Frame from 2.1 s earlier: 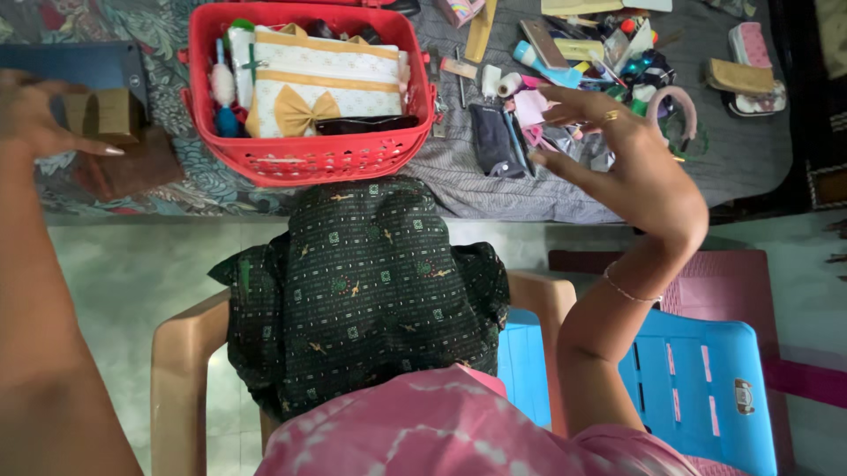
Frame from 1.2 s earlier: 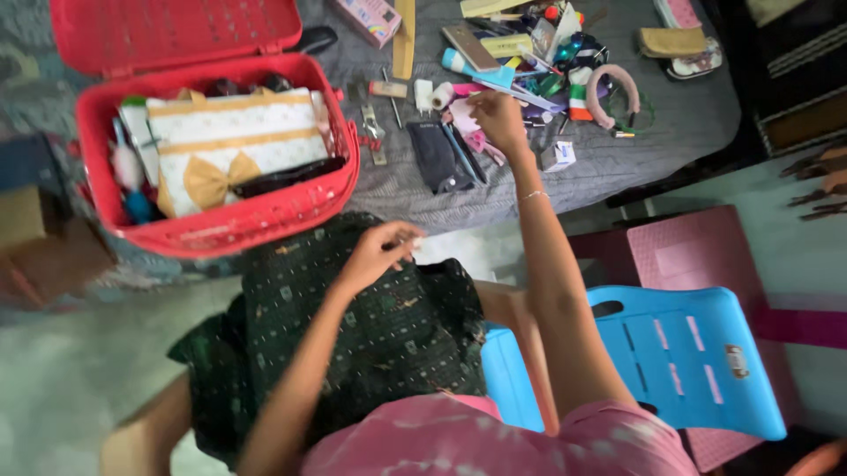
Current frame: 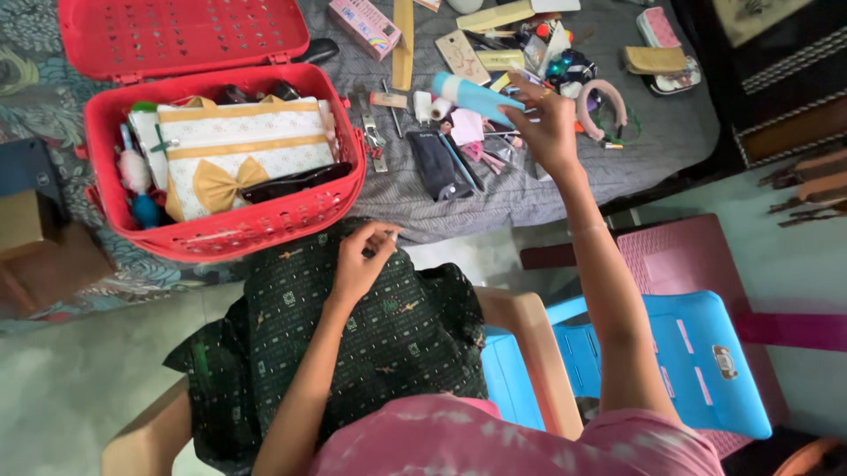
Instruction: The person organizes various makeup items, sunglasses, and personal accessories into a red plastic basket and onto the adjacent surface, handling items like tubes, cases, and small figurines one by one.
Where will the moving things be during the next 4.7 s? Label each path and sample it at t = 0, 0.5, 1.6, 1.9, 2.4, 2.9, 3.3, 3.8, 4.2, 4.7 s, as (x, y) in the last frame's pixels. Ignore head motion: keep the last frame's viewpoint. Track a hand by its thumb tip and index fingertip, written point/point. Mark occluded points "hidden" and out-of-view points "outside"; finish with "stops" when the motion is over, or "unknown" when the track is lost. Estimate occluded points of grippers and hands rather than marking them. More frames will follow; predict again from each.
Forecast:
light blue cream tube: (479, 99) (362, 260) (113, 152) (118, 171) stops
gold smartphone with cracked screen: (462, 57) (462, 57) (462, 57) (462, 57) (462, 57) (462, 57) (462, 57) (448, 50) (437, 40) (339, 62)
left hand: (394, 239)/(397, 229) (356, 280)/(347, 239) (169, 201)/(75, 173) (142, 205)/(99, 213) (93, 222)/(39, 192) (299, 323)/(318, 315) (365, 266)/(379, 266) stops
right hand: (503, 112)/(512, 75) (425, 245)/(412, 240) (379, 263)/(367, 251) (382, 266)/(369, 253) (383, 265)/(376, 257) (406, 242)/(400, 234) (457, 113)/(451, 110) (449, 83)/(461, 53) (449, 62)/(449, 40) (411, 50)/(365, 64)

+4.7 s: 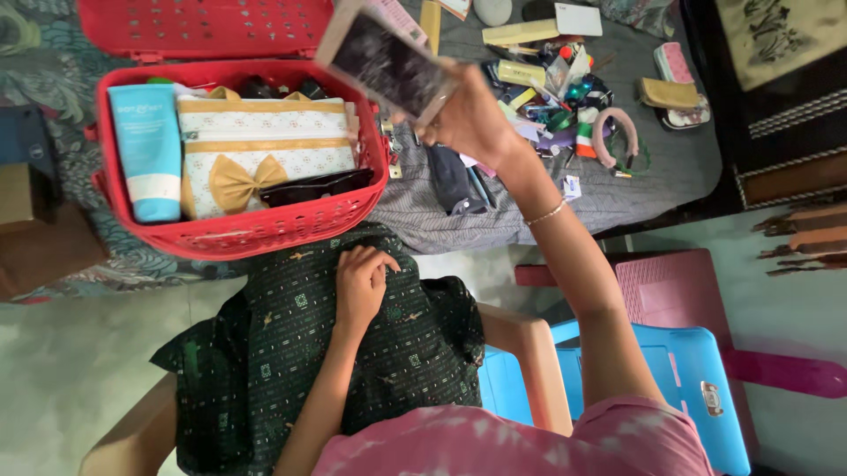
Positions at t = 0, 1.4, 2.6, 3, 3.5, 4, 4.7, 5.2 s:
gold smartphone with cracked screen: (386, 66) (304, 157) stops
pale yellow rectangular bottle: (521, 73) (521, 73) (521, 73) (521, 73) (505, 79) (488, 43) (261, 56) (261, 58)
right hand: (457, 62)/(408, 69) (325, 141)/(302, 126) (396, 125)/(379, 115) (527, 43)/(537, 46) (519, 76)/(510, 67) (506, 29)/(498, 9) (276, 49)/(267, 36) (287, 59)/(274, 39)

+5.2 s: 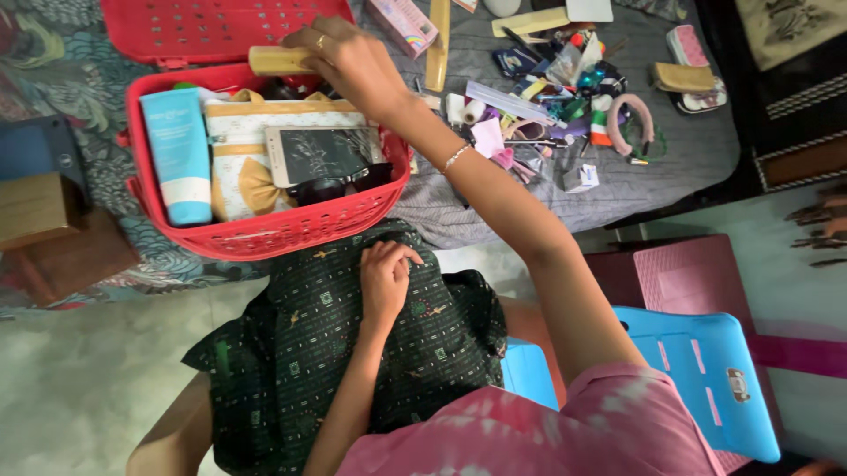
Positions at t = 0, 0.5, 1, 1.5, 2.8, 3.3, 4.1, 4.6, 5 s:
pale yellow rectangular bottle: (283, 61) (448, 16) (457, 59) (448, 70) stops
pink-framed sunglasses: (527, 132) (527, 132) (527, 132) (527, 132) hidden hidden (483, 146) (496, 185) (451, 234)
long translucent lavender case: (508, 103) (508, 103) (508, 103) (515, 96) (545, 109) (544, 119) (542, 132) stops
pale pink paper piece: (487, 136) (487, 136) (487, 136) (487, 136) (487, 136) (498, 112) (504, 124) stops
left hand: (403, 258)/(414, 260) (403, 257)/(415, 260) (401, 259)/(415, 260) (397, 258)/(412, 260) (395, 259)/(410, 263) (394, 259)/(409, 263) (392, 256)/(408, 255) (425, 268)/(414, 240) (457, 276)/(414, 232)
right hand: (308, 60)/(295, 41) (464, 10)/(473, 1) (462, 71)/(484, 30) (527, 106)/(518, 93) (523, 141)/(524, 133) (514, 117)/(518, 109) (562, 97)/(520, 104) (536, 128)/(517, 148) (498, 176)/(478, 210)

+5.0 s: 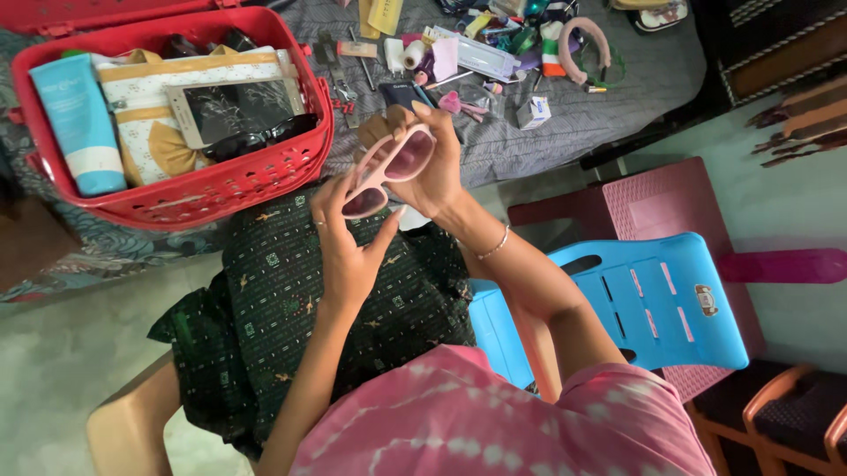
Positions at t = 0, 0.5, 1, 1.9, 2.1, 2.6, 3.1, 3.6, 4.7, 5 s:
pink-framed sunglasses: (388, 173) (342, 193) (342, 212) (127, 275) (122, 284) (134, 279) (118, 209) (165, 137) (181, 154) (181, 154)
black sunglasses: (262, 138) (262, 138) (262, 138) (253, 138) (255, 137) (253, 126) (244, 102) (285, 50) (286, 165) (276, 158)
left hand: (401, 216)/(346, 173) (356, 222)/(313, 180) (342, 231)/(317, 203) (161, 288)/(91, 278) (156, 295)/(87, 286) (166, 293)/(99, 279) (144, 233)/(80, 213) (171, 165)/(120, 119) (280, 181)/(250, 127) (280, 189)/(244, 123)
right hand: (422, 105)/(407, 142) (403, 119)/(357, 142) (385, 142)/(346, 172) (279, 136)/(256, 120) (275, 140)/(255, 107) (271, 123)/(240, 82) (269, 105)/(211, 42) (299, 40)/(292, 50) (303, 174)/(250, 77) (297, 167)/(256, 73)

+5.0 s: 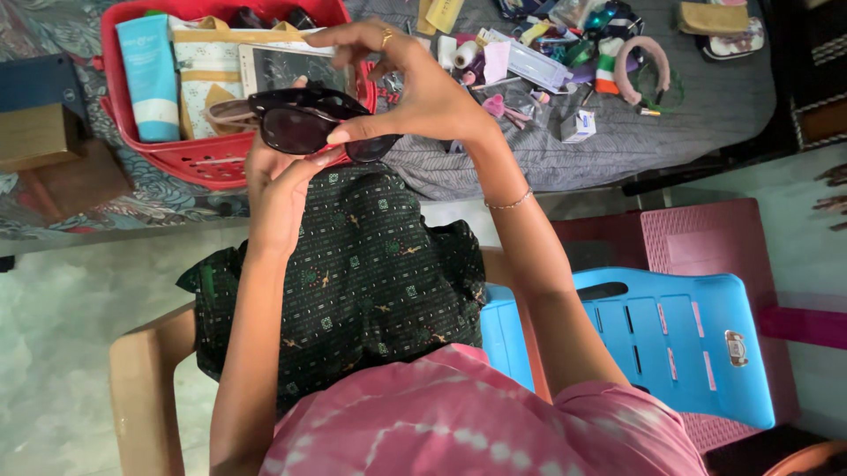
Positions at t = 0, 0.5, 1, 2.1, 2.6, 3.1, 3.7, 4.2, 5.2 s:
black sunglasses: (326, 127) (323, 115) (321, 122) (298, 128) (266, 128) (209, 136) (139, 135) (234, 150) (130, 106)
left hand: (326, 157)/(302, 92) (319, 162)/(221, 86) (322, 140)/(290, 105) (275, 146)/(294, 108) (231, 144)/(248, 103) (169, 147)/(171, 98) (173, 142)/(93, 123) (249, 131)/(205, 108) unknown
right hand: (343, 137)/(318, 42) (338, 127)/(321, 78) (333, 130)/(315, 95) (357, 74)/(321, 54) (358, 77)/(325, 51) (347, 104)/(311, 69) (324, 123)/(297, 81) (287, 182)/(253, 107) (326, 99)/(325, 31)

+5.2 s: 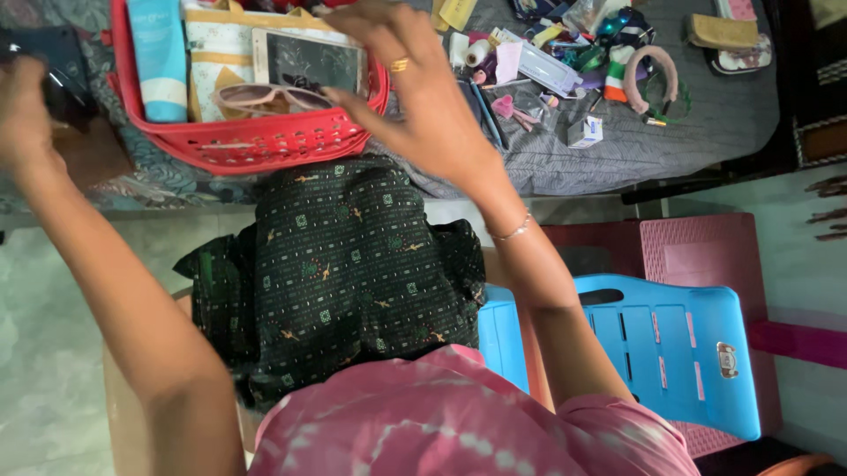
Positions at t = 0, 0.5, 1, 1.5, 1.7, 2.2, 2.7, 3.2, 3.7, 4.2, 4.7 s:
black sunglasses: (129, 85) (105, 72) hidden hidden hidden hidden hidden hidden hidden (122, 107) (122, 107)
small yellow bottle with pale blue cap: (547, 36) (547, 36) (547, 36) (547, 36) (547, 36) (560, 29) (547, 38) (465, 129) (395, 155) (385, 174) (382, 177)
right hand: (339, 95)/(343, 26) (597, 108)/(628, 66) (549, 155)/(552, 145) (524, 127)/(525, 127) (530, 102)/(532, 105) (555, 28)/(570, 19) (574, 52)/(579, 43) (501, 150)/(493, 142) (415, 194)/(417, 172) (392, 195)/(404, 147) (406, 188)/(404, 127)

